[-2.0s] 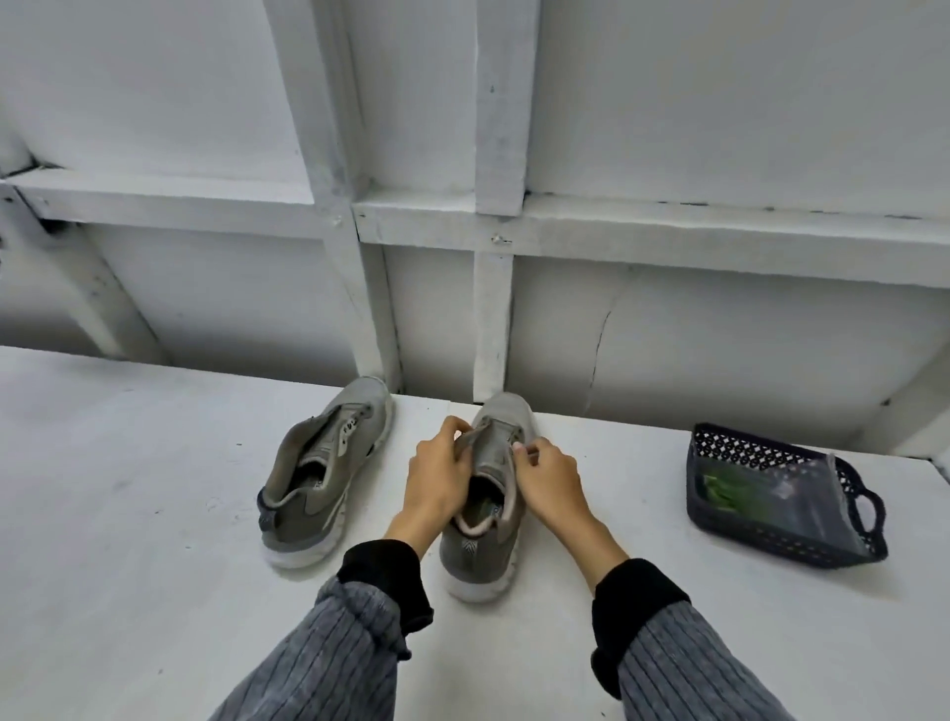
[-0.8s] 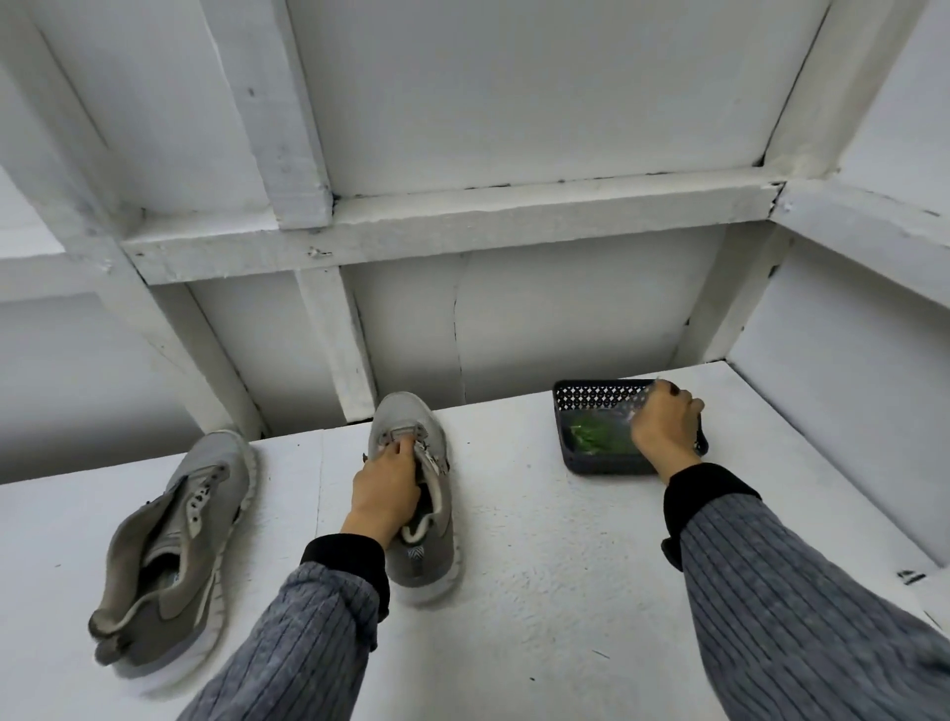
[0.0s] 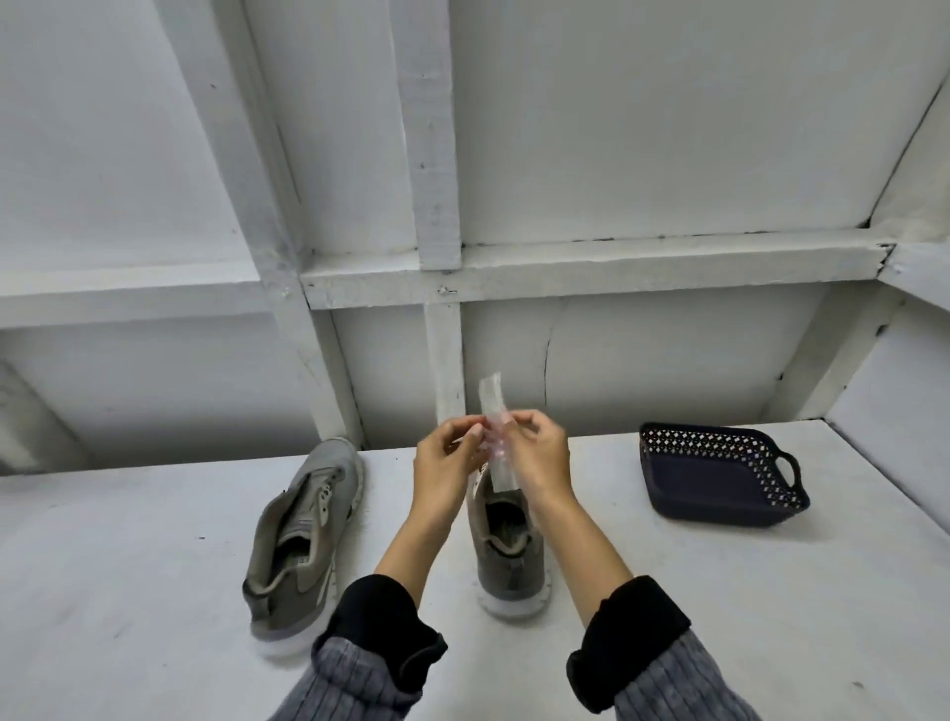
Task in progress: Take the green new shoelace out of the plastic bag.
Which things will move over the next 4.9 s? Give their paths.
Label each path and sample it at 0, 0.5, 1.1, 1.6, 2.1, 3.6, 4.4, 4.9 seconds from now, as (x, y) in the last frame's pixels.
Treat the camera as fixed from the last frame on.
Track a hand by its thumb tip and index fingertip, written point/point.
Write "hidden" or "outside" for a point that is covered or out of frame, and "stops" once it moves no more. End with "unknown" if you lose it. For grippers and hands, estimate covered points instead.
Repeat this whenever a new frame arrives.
clear plastic zip bag: (497, 424) (459, 435) (466, 438) (460, 440) (435, 407) (510, 429) (502, 451) (586, 461)
green shoelace: hidden hidden hidden hidden (456, 409) (478, 415) (486, 426) (596, 471)
left hand: (480, 430)/(489, 424) (443, 437)/(458, 436) (471, 443)/(479, 443) (457, 431)/(470, 435) (402, 399)/(402, 390) (471, 388)/(481, 402) (482, 416)/(492, 400) (532, 398)/(540, 426)
right hand: (502, 411)/(497, 419) (455, 436)/(459, 427) (474, 429)/(475, 436) (481, 427)/(468, 434) (497, 405)/(497, 412) (548, 427)/(537, 403) (484, 428)/(477, 418) (602, 478)/(591, 458)

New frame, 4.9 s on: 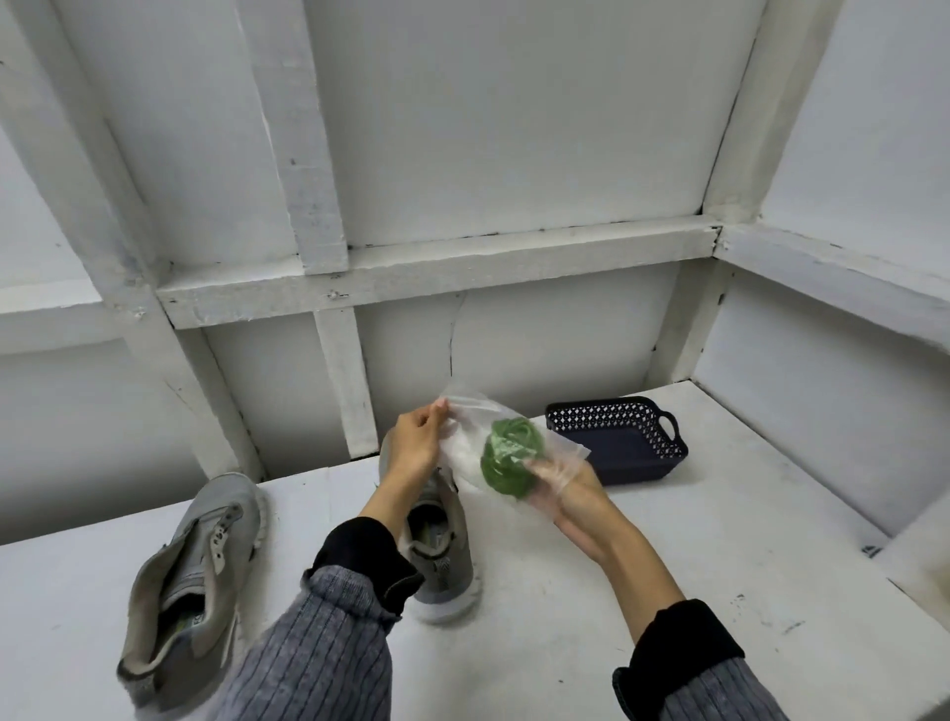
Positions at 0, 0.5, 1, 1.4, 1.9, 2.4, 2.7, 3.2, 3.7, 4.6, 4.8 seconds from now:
clear plastic zip bag: (502, 446) (513, 444) (567, 396) (579, 398) (594, 415) (585, 414) (589, 416) (603, 416) (606, 414) (606, 434) (618, 434)
green shoelace: (512, 455) (586, 542) stops
left hand: (443, 394)/(454, 421) (440, 413)/(449, 421) (491, 388)/(501, 396) (515, 391)/(507, 409) (565, 374)/(566, 378) (558, 368)/(560, 369) (573, 378)/(576, 377) (581, 366)/(589, 365) (598, 427)/(605, 429) (556, 416)/(570, 414) (494, 430)/(505, 424)
right hand: (518, 460)/(506, 444) (589, 542)/(595, 543) (638, 420)/(600, 434) (642, 411)/(637, 414) (619, 394)/(614, 394) (581, 387)/(581, 382) (583, 385)/(580, 387) (622, 403)/(626, 414) (660, 433)/(660, 413) (622, 427)/(611, 418) (581, 434)/(570, 428)

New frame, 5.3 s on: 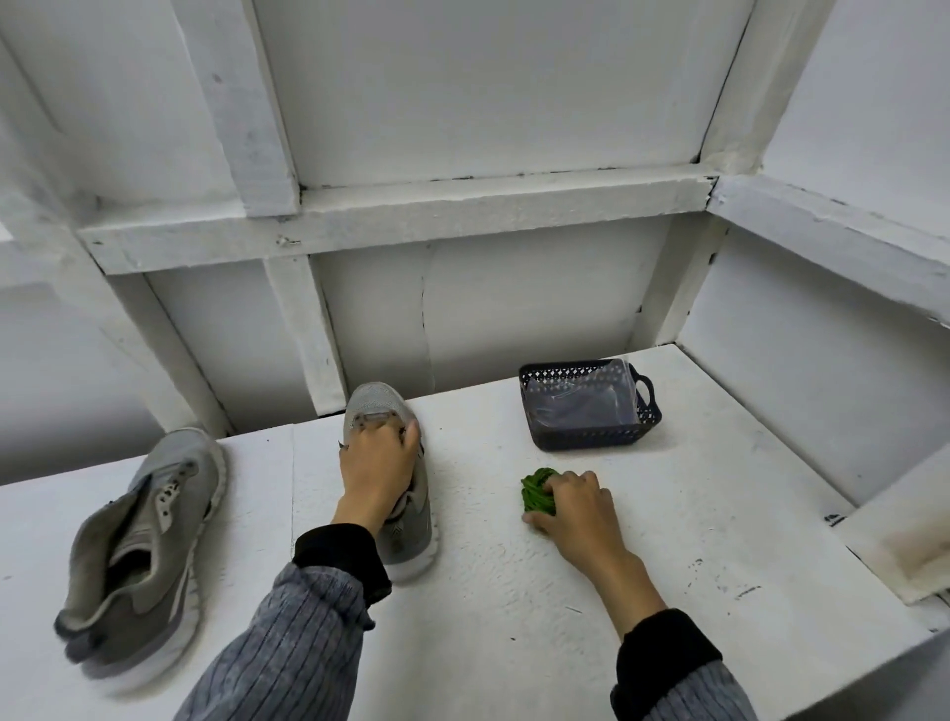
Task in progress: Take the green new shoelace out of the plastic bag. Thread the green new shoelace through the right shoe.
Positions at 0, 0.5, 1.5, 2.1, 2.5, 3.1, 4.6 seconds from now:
green shoelace: (540, 492) (559, 476) (560, 499) (538, 458) (491, 402) (483, 411) (485, 431)
green shoelace: hidden (556, 522) (556, 522) (556, 522) (539, 519) (570, 463) (557, 403)
left hand: (407, 421)/(404, 449) (407, 422)/(404, 443) (546, 494)/(561, 474) (549, 470)/(549, 481) (493, 403)/(500, 415) (490, 412)/(495, 418) (440, 395)/(453, 409)
right hand: (525, 505)/(545, 492) (548, 471)/(560, 476) (600, 503)/(590, 495) (597, 501)/(587, 489) (535, 509)/(568, 494) (569, 456)/(578, 455) (500, 431)/(499, 430)

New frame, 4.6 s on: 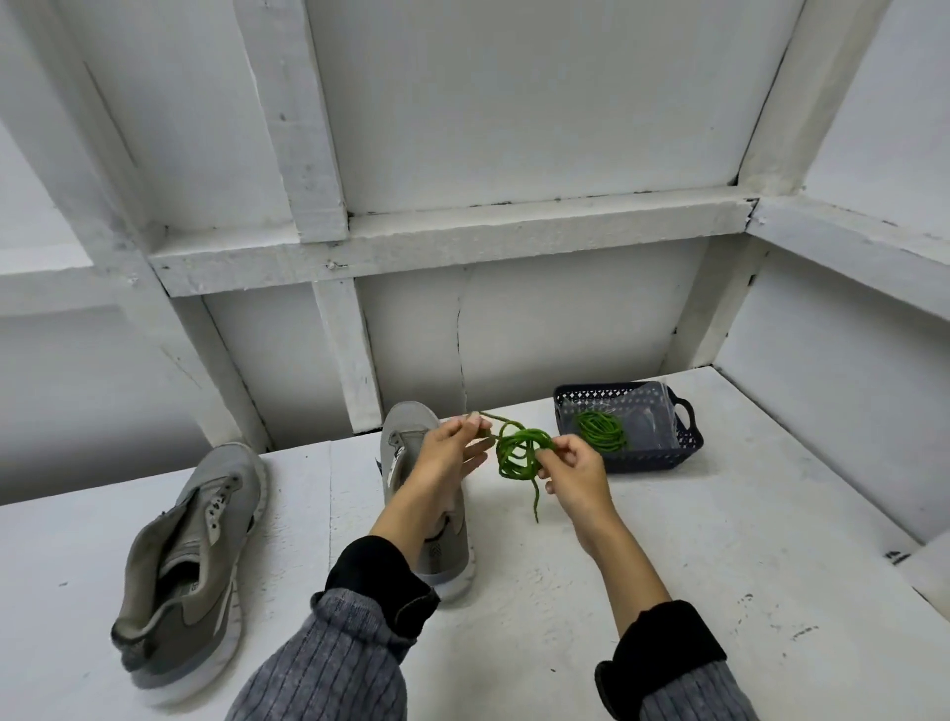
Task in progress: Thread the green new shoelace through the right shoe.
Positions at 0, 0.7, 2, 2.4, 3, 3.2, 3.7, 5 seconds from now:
green shoelace: (522, 452) (566, 454) (521, 416) (485, 411) (473, 416) (468, 413) (560, 435) (565, 447)
left hand: (478, 415)/(492, 429) (397, 383)/(415, 387) (472, 403)/(474, 428) (372, 387)/(390, 398) (413, 426)/(417, 434) (388, 425)/(405, 427) (420, 415)/(423, 419) (418, 435)/(417, 438)
right hand: (538, 452)/(538, 452) (592, 444)/(602, 436) (549, 402)/(542, 403) (581, 407)/(579, 417) (509, 402)/(500, 427) (521, 414)/(513, 435) (444, 421)/(438, 422) (435, 437)/(428, 430)

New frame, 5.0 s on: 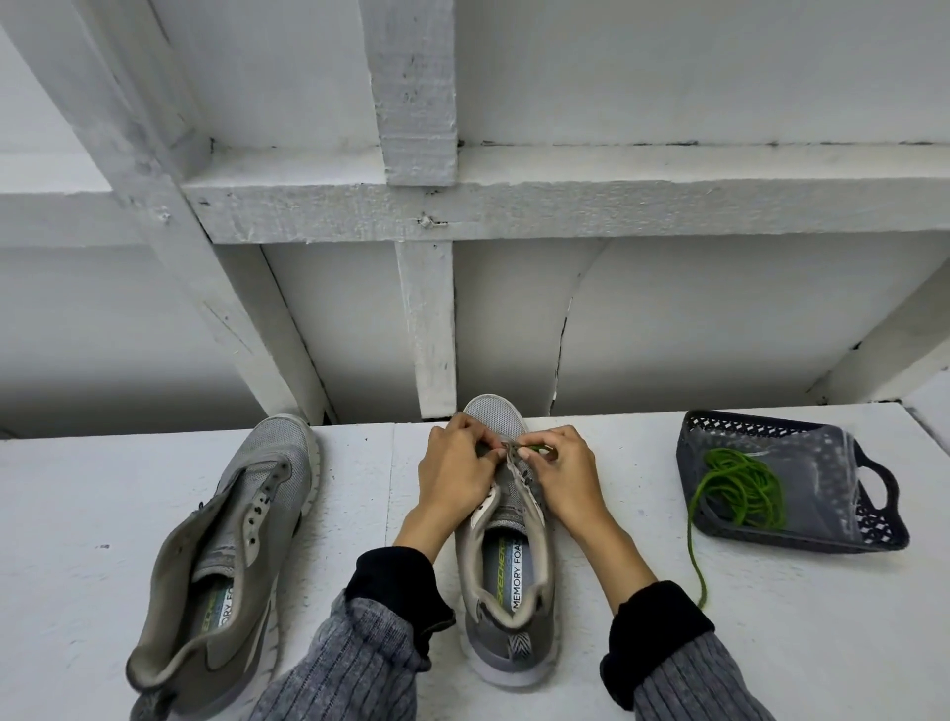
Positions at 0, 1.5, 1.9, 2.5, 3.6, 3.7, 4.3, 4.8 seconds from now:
green shoelace: (698, 505) (580, 459) (601, 462) (591, 461) stops
left hand: (500, 444)/(498, 447) (494, 444)/(468, 438) (462, 449)/(469, 447) (466, 449)/(465, 455) (463, 450)/(465, 454) (467, 446)/(467, 452) (443, 428)/(449, 438) (441, 442)/(436, 439)
right hand: (520, 449)/(513, 438) (560, 335)/(551, 345) (488, 442)/(490, 445) (488, 444)/(476, 443) (489, 448)/(481, 449) (489, 450)/(477, 453) (499, 441)/(489, 429) (504, 490)/(523, 450)

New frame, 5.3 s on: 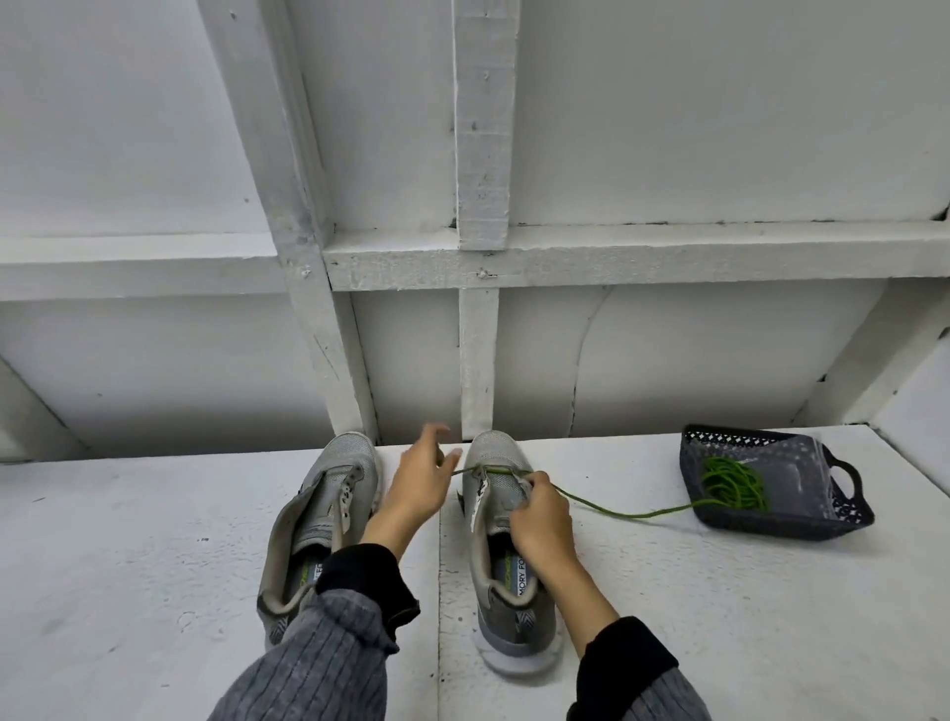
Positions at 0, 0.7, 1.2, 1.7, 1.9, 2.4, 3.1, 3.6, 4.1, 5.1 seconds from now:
green shoelace: (579, 501) (574, 477) (577, 479) (514, 472) (513, 473) (474, 468) (485, 470) (499, 470) (524, 473) (501, 466)
gray sneaker: (508, 550) (504, 550) (505, 549) (505, 550) (503, 551) (480, 552) stops
left hand: (456, 442)/(452, 437) (434, 420)/(440, 439) (464, 456)/(457, 461) (394, 381)/(410, 398) (461, 433)/(453, 430) (374, 405)/(384, 420) (417, 424)/(410, 407) (397, 438)/(404, 426) (485, 478)/(486, 460) (447, 440)/(450, 432)
right hand: (528, 503)/(523, 480) (517, 507)/(521, 476) (517, 507)/(521, 476) (517, 511)/(520, 479) (524, 510)/(518, 481) (509, 506)/(502, 477) (492, 503)/(495, 478) (498, 501)/(497, 491) (586, 488)/(573, 499) (551, 456)/(544, 465)

